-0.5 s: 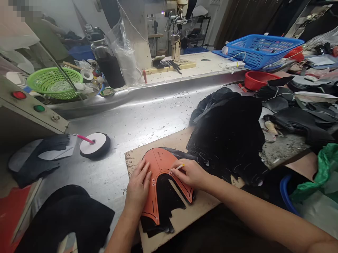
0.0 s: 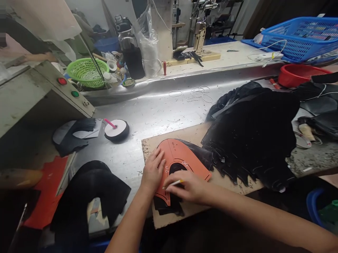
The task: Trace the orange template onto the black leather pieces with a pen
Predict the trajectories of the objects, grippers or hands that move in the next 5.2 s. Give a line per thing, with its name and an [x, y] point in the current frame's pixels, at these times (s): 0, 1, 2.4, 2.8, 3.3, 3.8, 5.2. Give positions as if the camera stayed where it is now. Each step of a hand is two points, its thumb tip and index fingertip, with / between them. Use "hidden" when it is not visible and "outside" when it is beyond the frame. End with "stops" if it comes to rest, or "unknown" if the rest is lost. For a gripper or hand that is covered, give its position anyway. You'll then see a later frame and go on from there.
orange shoe pattern template: [177, 157] [176, 158] [177, 154] [175, 153] [175, 153] [177, 153] [165, 148]
white and yellow marking pen: [174, 183] [184, 192] [201, 162] [197, 159] [193, 157] [209, 173] [200, 140]
left hand: [163, 159]/[165, 150] [164, 160]/[166, 151] [164, 158]/[166, 150] [165, 157]/[165, 149] [164, 157]/[165, 149] [165, 157]/[165, 149] [152, 152]/[147, 143]
right hand: [168, 187]/[165, 187] [169, 190]/[159, 186] [194, 165]/[189, 167] [192, 160]/[188, 163] [188, 159]/[185, 160] [204, 175]/[200, 177] [194, 141]/[189, 139]

